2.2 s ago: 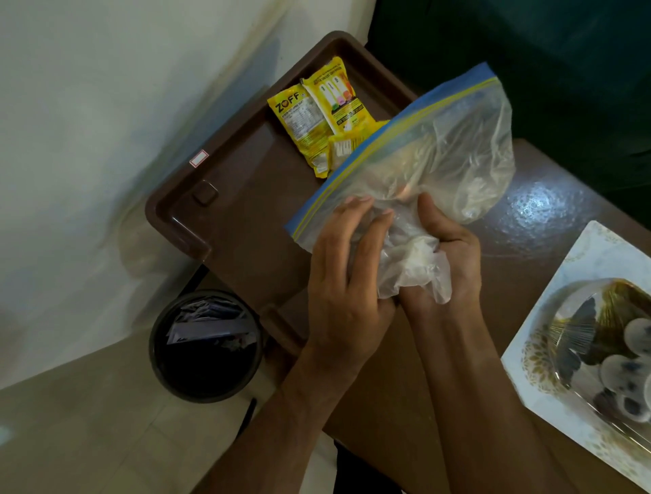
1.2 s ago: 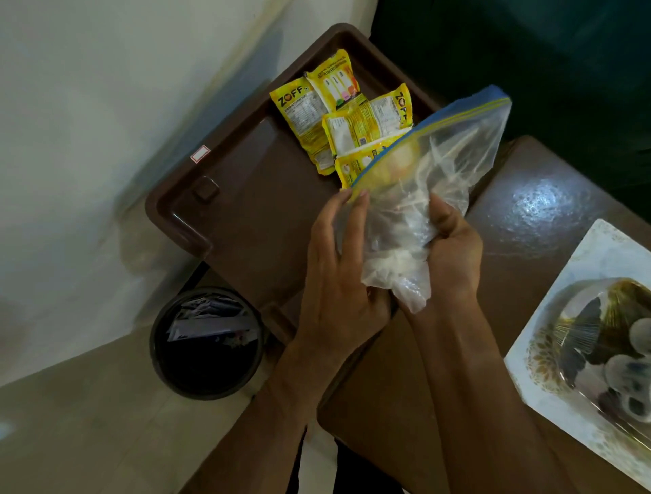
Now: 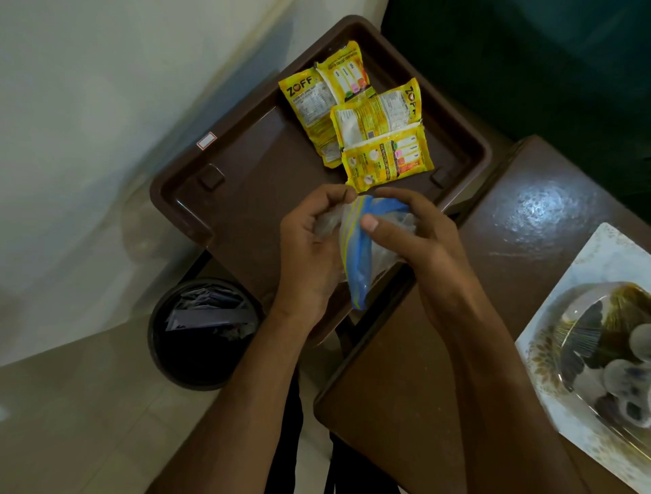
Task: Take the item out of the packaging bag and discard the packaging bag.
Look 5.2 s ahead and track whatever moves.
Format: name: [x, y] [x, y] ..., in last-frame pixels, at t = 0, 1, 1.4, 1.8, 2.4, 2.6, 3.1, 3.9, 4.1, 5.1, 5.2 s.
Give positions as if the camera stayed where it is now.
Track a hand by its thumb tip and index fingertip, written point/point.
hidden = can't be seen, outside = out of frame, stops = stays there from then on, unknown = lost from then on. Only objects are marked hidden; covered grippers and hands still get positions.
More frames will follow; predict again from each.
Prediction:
clear zip bag with blue seal: [364, 242] [397, 241] [347, 260] [316, 227] [280, 228] [252, 240] [194, 288] [202, 331] [203, 333] [223, 313] [223, 313]
left hand: [362, 220]/[360, 207] [383, 255]/[391, 240] [319, 274]/[328, 281] [283, 266]/[271, 259] [205, 304]/[187, 273] [194, 300]/[178, 281] [148, 321]/[100, 293] [171, 353]/[157, 344] [181, 347]/[162, 348] [169, 334]/[143, 321] [163, 322]/[137, 309]
right hand: [362, 218]/[372, 194] [403, 247]/[430, 257] [347, 260]/[372, 264] [280, 248]/[285, 229] [253, 257]/[246, 220] [225, 271]/[192, 249] [142, 323]/[116, 293] [195, 362]/[174, 335] [210, 366]/[191, 343] [193, 344]/[173, 313] [181, 335]/[164, 305]

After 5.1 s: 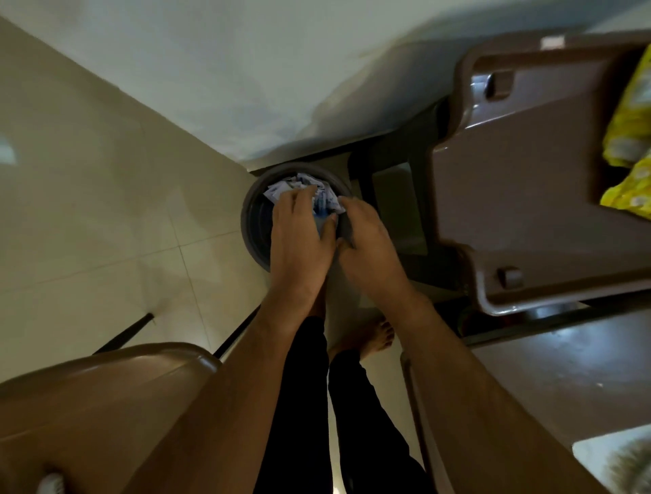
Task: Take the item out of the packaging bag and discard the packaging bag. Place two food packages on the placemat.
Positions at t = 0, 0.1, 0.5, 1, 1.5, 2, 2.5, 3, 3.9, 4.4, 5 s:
yellow Zoff soya chunks packet: [633, 191] [633, 191] [633, 191] [633, 191] outside outside outside [627, 186] [616, 163] [625, 153] [611, 139]
yellow Zoff soya chunks packet: [634, 117] [634, 117] [634, 117] [634, 117] [634, 117] [634, 117] [634, 117] [634, 117] [634, 117] [634, 117] outside
left hand: [330, 215]/[311, 186] [344, 203]/[324, 174] [468, 161]/[447, 120] [626, 189]/[611, 161] outside/[639, 172] outside outside [607, 188]/[585, 159] [592, 153]/[575, 149] [597, 136]/[588, 140] [554, 138]/[571, 131]
right hand: [346, 239]/[342, 199] [355, 226]/[353, 188] [479, 181]/[502, 128] outside outside outside outside [635, 190]/[633, 189] [598, 181]/[602, 181] [606, 162]/[617, 156] outside

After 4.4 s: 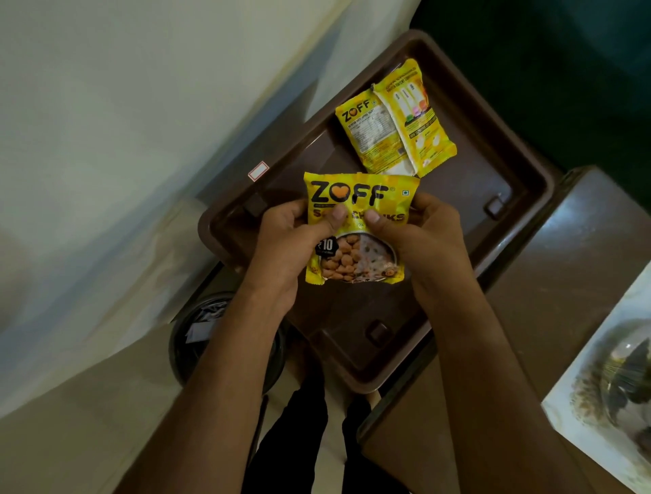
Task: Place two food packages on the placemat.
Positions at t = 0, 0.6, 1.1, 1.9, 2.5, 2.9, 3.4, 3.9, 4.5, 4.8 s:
yellow Zoff soya chunks packet: [358, 228] [343, 220] [341, 224] [329, 236] [329, 236] [329, 236] [329, 236] [344, 249] [400, 295] [507, 337]
yellow Zoff soya chunks packet: [395, 120] [396, 122] [386, 150] [403, 212] [388, 242] [393, 246] [405, 240] [405, 255] [467, 286] [528, 313]
left hand: [343, 209]/[345, 205] [326, 212]/[330, 204] [322, 211]/[325, 201] [396, 203]/[405, 210] [378, 225]/[375, 218] [387, 240]/[382, 226] [328, 214]/[308, 199] [344, 243]/[298, 209] [363, 248]/[356, 228] [434, 253]/[435, 249]
right hand: [368, 217]/[376, 203] [411, 150]/[435, 117] [394, 164]/[452, 129] [405, 226]/[425, 212] [406, 240]/[418, 221] [407, 242]/[408, 227] [423, 226]/[415, 224] [434, 239]/[419, 235] [495, 284]/[485, 263] [565, 309]/[552, 296]

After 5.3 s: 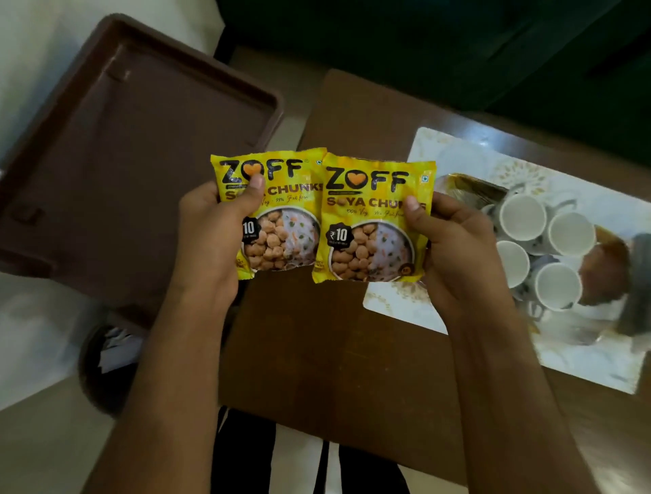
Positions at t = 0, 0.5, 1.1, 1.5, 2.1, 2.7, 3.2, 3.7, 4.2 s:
yellow Zoff soya chunks packet: [273, 211] [469, 217] [516, 222] [475, 209] [457, 222] [437, 219] [455, 220] stops
yellow Zoff soya chunks packet: [373, 219] [527, 237] [624, 272] outside [604, 276] [599, 270] [620, 274] stops
left hand: [263, 178]/[270, 183] [433, 182]/[434, 189] [483, 185]/[486, 187] [448, 152]/[461, 165] [448, 180]/[446, 188] [442, 194]/[422, 192] [512, 264]/[491, 234] [514, 279]/[494, 237] [504, 258]/[486, 215]
right hand: [407, 202]/[396, 197] [573, 221]/[561, 214] outside outside [647, 266]/[637, 264] [619, 273]/outside [566, 274]/[599, 268] [540, 286]/[580, 267] [589, 284]/[607, 266]

